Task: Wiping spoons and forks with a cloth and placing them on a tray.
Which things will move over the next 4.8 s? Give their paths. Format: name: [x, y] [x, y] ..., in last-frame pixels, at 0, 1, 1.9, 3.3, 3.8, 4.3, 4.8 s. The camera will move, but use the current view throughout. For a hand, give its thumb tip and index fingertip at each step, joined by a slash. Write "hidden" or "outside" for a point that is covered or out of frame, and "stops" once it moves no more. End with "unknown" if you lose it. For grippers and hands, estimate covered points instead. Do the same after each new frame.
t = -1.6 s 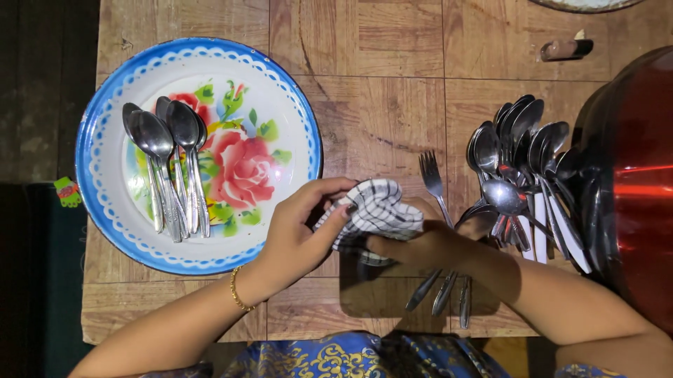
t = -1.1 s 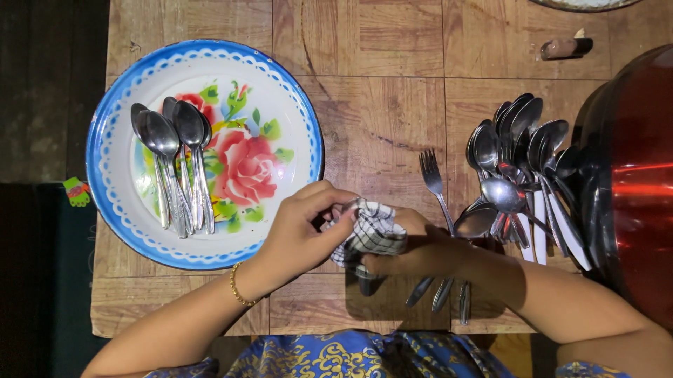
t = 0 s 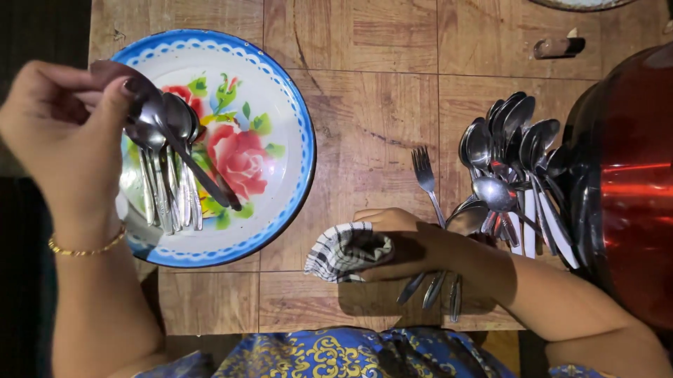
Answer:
black-and-white checkered cloth: [348, 253] [347, 254] [340, 253] [396, 156] [383, 159] [401, 153] [366, 184]
steel spoon: [173, 142] [184, 163] stops
steel fork: [435, 203] [435, 203] [435, 203] [374, 214] [371, 210] [357, 215] [366, 238]
left hand: [128, 89]/[98, 89] [176, 115]/[157, 118] [358, 163]/[340, 151] [356, 207]/[349, 178] [372, 252]/[378, 222] [360, 241]/[373, 236] [358, 244]/[374, 254]
right hand: [362, 278]/[360, 257] [360, 282]/[345, 251] [365, 278]/[349, 247] [375, 190]/[381, 153] [361, 193]/[365, 173] [389, 172]/[378, 153] [369, 211]/[374, 158]

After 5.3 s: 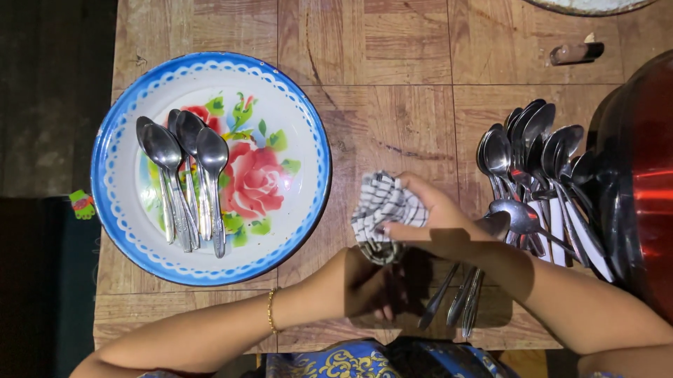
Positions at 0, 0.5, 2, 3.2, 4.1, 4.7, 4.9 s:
black-and-white checkered cloth: [386, 214] [389, 206] [391, 203] [404, 192] [384, 217] [392, 217] [415, 188]
steel fork: [387, 268] [390, 259] [389, 257] [390, 251] [386, 270] [385, 271] [390, 250]
left hand: [390, 274]/[398, 289] [393, 276]/[397, 288] [393, 280]/[396, 297] [392, 284]/[392, 301] [392, 277]/[389, 308] [385, 276]/[387, 291] [384, 276]/[388, 288]
right hand: [393, 230]/[389, 190] [392, 226]/[388, 188] [395, 219]/[393, 158] [402, 212]/[413, 144] [387, 235]/[382, 171] [395, 235]/[384, 202] [417, 201]/[416, 175]

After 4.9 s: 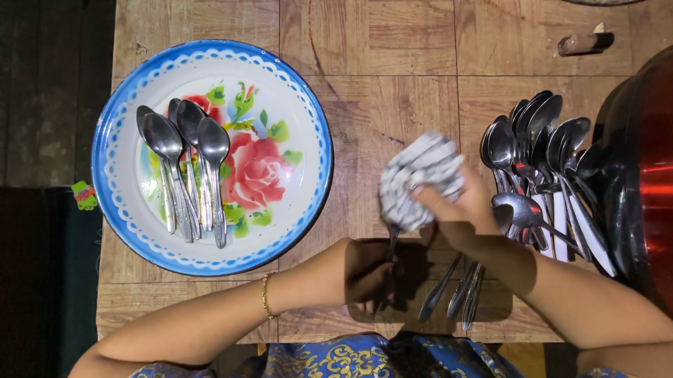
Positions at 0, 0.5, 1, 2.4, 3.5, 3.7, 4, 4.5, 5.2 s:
black-and-white checkered cloth: [419, 181] [394, 211] [388, 212] [398, 198] [398, 196] [386, 217] [387, 212] [394, 199] [386, 215]
steel fork: [392, 244] [387, 263] [386, 269] [390, 257] [389, 253] [386, 272] [388, 270] [388, 258] [389, 265]
left hand: [386, 270]/[390, 281] [391, 269]/[377, 283] [383, 272]/[390, 286] [390, 268]/[394, 277] [389, 273]/[384, 297] [375, 273]/[385, 280] [381, 273]/[387, 282] [385, 269]/[393, 283] [375, 274]/[379, 278]
right hand: [420, 194]/[420, 167] [387, 224]/[383, 201] [391, 230]/[382, 206] [399, 213]/[394, 192] [396, 219]/[390, 195] [387, 237]/[380, 213] [392, 234]/[382, 208] [394, 222]/[386, 196] [389, 243]/[379, 222]

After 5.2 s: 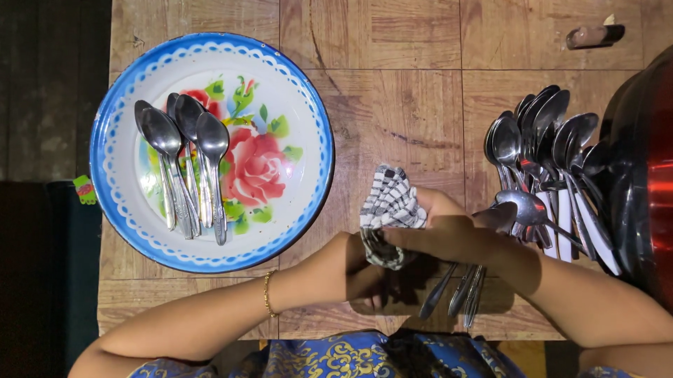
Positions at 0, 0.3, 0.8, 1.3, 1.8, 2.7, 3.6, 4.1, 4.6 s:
black-and-white checkered cloth: [389, 212] [397, 207] [394, 210] [399, 204] [394, 227] [403, 209] [397, 221] stops
steel fork: [391, 263] [391, 266] [393, 269] [368, 215] [379, 228] [393, 259] [391, 269] stops
left hand: [377, 271]/[381, 276] [387, 274]/[385, 284] [391, 277]/[390, 294] [382, 248]/[392, 254] [387, 260]/[377, 268] [392, 273]/[394, 284] [395, 273]/[398, 285] [391, 274]/[396, 283] [388, 273]/[397, 280]
right hand: [392, 241]/[382, 219] [397, 223]/[392, 206] [396, 230]/[389, 211] [402, 201]/[394, 187] [385, 222]/[393, 192] [398, 210]/[395, 194] [391, 223]/[385, 203] stops

